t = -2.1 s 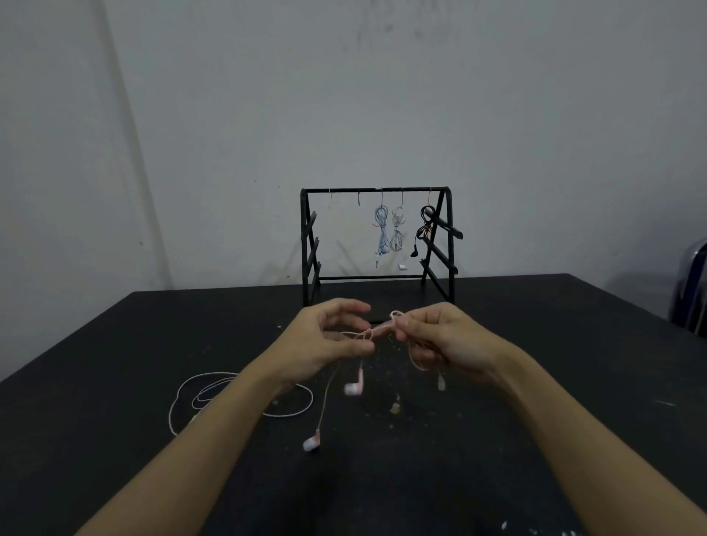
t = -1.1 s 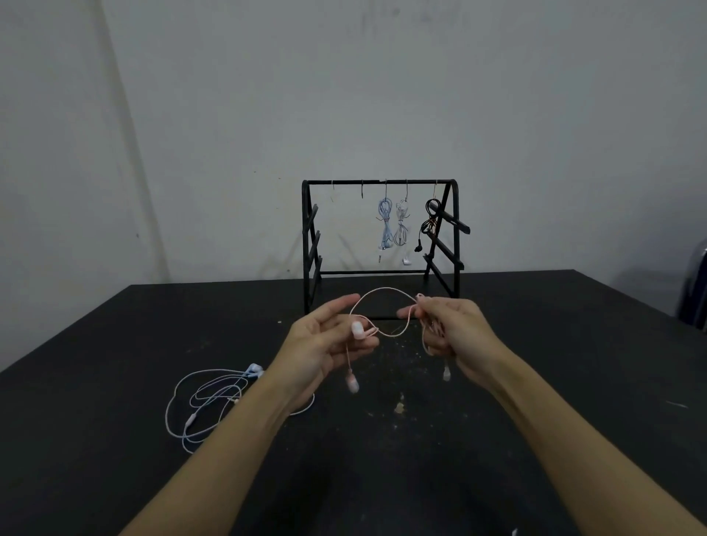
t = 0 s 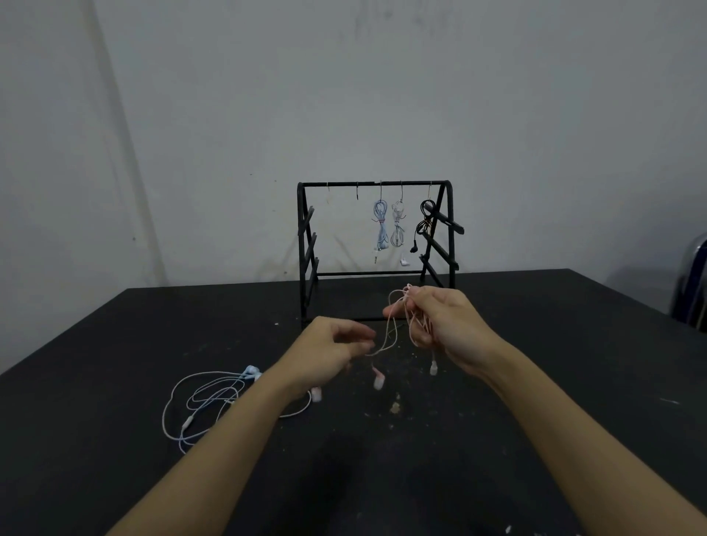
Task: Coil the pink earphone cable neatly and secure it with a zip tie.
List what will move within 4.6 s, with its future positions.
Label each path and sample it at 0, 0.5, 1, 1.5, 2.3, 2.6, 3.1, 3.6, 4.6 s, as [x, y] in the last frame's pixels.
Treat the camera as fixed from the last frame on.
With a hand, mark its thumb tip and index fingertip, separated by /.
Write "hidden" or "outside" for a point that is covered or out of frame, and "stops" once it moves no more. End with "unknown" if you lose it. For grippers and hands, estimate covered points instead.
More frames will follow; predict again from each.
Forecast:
pink earphones: [404, 318] [409, 312] [412, 311] [424, 285] [404, 337] [407, 347] [391, 340] [388, 357] [380, 337]
left hand: [368, 342]/[377, 331] [401, 358]/[387, 331] [379, 274]/[387, 285] [416, 293]/[431, 300] [389, 309]/[403, 284] [399, 336]/[405, 312] [379, 318]/[387, 317] [380, 331]/[384, 340] [371, 320]/[379, 327]
right hand: [410, 287]/[405, 311] [408, 278]/[411, 307] [411, 285]/[418, 321] [433, 244]/[422, 251] [395, 315]/[391, 341] [400, 321]/[416, 338] [393, 325]/[386, 321] [419, 356]/[395, 329] [383, 323]/[363, 352]

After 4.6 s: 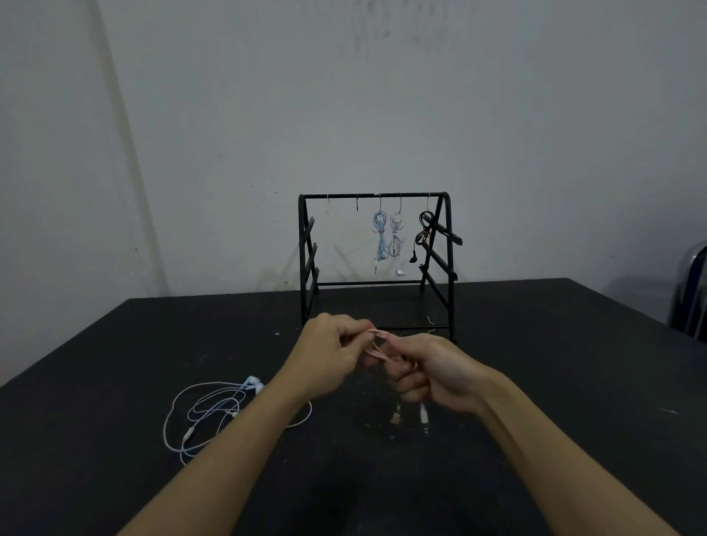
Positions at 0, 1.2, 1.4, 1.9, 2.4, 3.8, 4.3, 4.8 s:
pink earphones: [378, 347] [372, 374] [373, 368] [358, 345] [352, 347] [371, 334] [378, 347] [375, 337]
thin zip tie: hidden [396, 335] [396, 335] hidden hidden [367, 324] [370, 331] hidden
left hand: [370, 330]/[377, 337] [375, 365]/[381, 390] [375, 354]/[382, 378] [353, 342]/[360, 361] [343, 346]/[353, 363] [365, 326]/[358, 346] [376, 333]/[372, 360] [367, 337]/[353, 348]
right hand: [382, 333]/[361, 363] [375, 363]/[371, 366] [372, 357]/[370, 357] [391, 331]/[402, 341] [391, 333]/[388, 339] [360, 343]/[359, 325] [377, 354]/[387, 357] [367, 342]/[363, 346]

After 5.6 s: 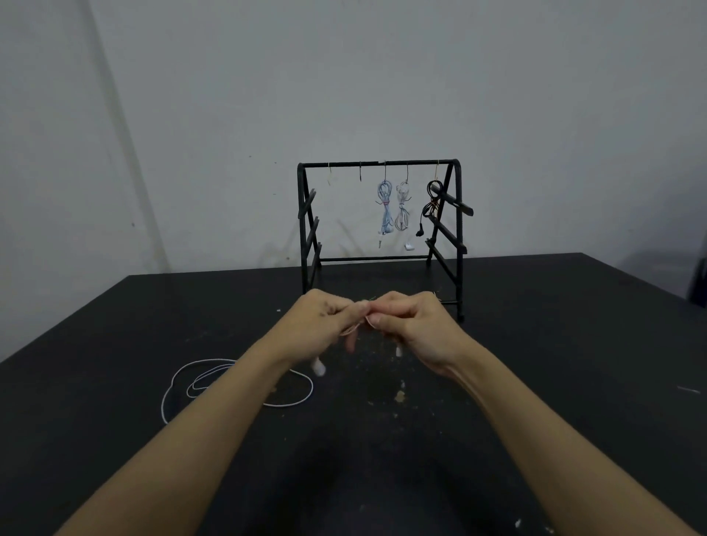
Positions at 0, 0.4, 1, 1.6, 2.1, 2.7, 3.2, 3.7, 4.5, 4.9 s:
pink earphones: [361, 322] [355, 322] [356, 318] [351, 326] [361, 317] [367, 306] [352, 308] [354, 309] [338, 324] [372, 302]
left hand: [372, 298]/[357, 341] [364, 291]/[372, 332] [366, 287]/[366, 325] [377, 314]/[388, 314] [376, 317]/[360, 328] [376, 300]/[376, 318] [359, 277]/[362, 328] [361, 289]/[355, 334] [354, 310]/[330, 338] [359, 298]/[376, 287]
right hand: [371, 321]/[357, 312] [368, 313]/[361, 305] [361, 317]/[357, 310] [379, 305]/[365, 302] [372, 304]/[369, 310] [376, 299]/[367, 307] [367, 290]/[360, 295] [361, 303]/[349, 306] [367, 313]/[352, 306] [368, 307]/[365, 289]

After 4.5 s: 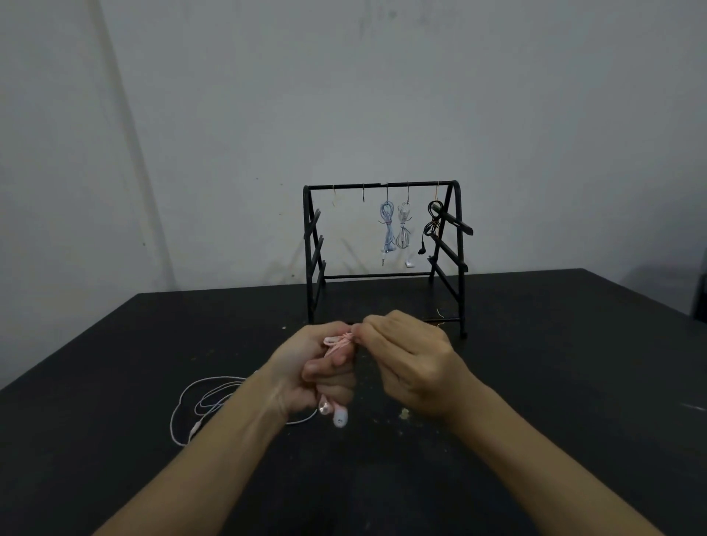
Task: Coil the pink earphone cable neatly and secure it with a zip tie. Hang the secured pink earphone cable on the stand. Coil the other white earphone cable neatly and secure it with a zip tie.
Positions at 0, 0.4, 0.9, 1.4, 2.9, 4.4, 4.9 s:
pink earphones: [342, 344] [375, 321] [378, 315] [368, 306] [358, 219] [365, 214] [365, 220]
left hand: [358, 330]/[335, 358] [363, 317]/[379, 307] [380, 315]/[385, 310] [372, 296]/[382, 296] [352, 210]/[359, 208] [367, 215]/[364, 210] [361, 279]/[363, 265]
right hand: [371, 333]/[357, 326] [372, 327]/[368, 309] [381, 292]/[377, 290] [392, 287]/[364, 298] [375, 205]/[375, 200] [365, 175]/[358, 184] [373, 232]/[364, 211]

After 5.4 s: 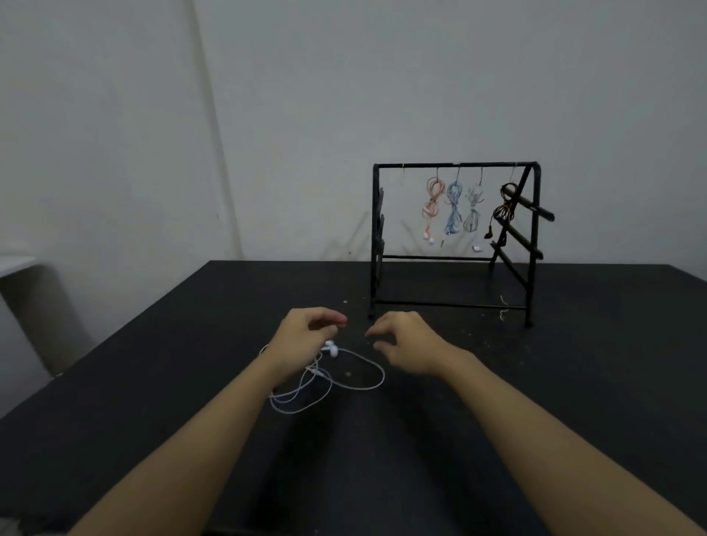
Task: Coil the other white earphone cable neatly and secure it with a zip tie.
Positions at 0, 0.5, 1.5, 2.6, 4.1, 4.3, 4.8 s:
white earphones: [312, 376] [312, 377] [375, 348] [413, 360] [400, 366] [398, 361] [402, 358]
left hand: [334, 328]/[347, 320] [325, 384]/[324, 364] [439, 315]/[455, 327] [452, 262]/[457, 260] [462, 329]/[461, 347] [451, 328]/[449, 330] [459, 305]/[468, 302]
right hand: [376, 343]/[364, 334] [362, 375]/[358, 371] [471, 315]/[456, 306] [453, 269]/[439, 279] [466, 271]/[456, 287] [450, 303]/[453, 332] [460, 325]/[471, 328]

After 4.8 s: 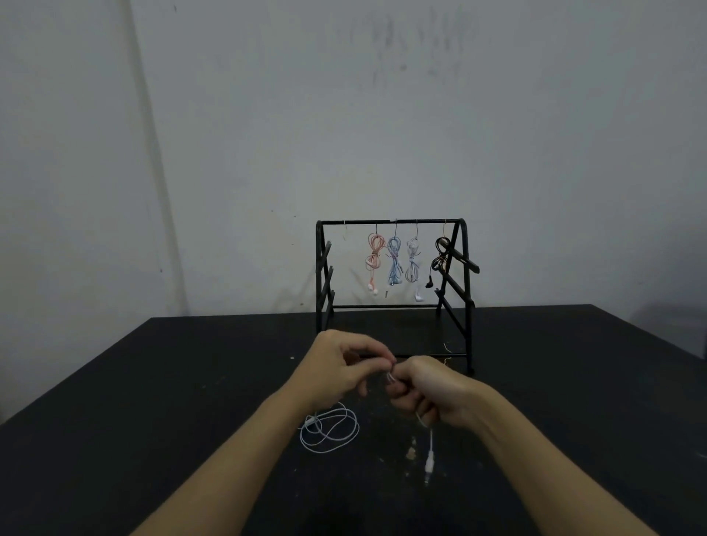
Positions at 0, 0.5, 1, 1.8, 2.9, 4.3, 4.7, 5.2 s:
white earphones: [335, 422] [338, 421] [337, 421] [395, 385] [396, 339] [393, 378] [392, 343] [405, 341]
left hand: [388, 362]/[396, 358] [388, 359]/[393, 361] [381, 341]/[386, 337] [380, 388]/[386, 400] [397, 332]/[396, 306] [373, 375]/[381, 377] [380, 320]/[378, 325] [384, 358]/[377, 321]
right hand: [393, 382]/[400, 385] [391, 358]/[379, 382] [386, 357]/[374, 366] [421, 309]/[407, 327] [389, 326]/[372, 338] [406, 336]/[398, 362] [389, 318]/[366, 341] [407, 315]/[386, 323]

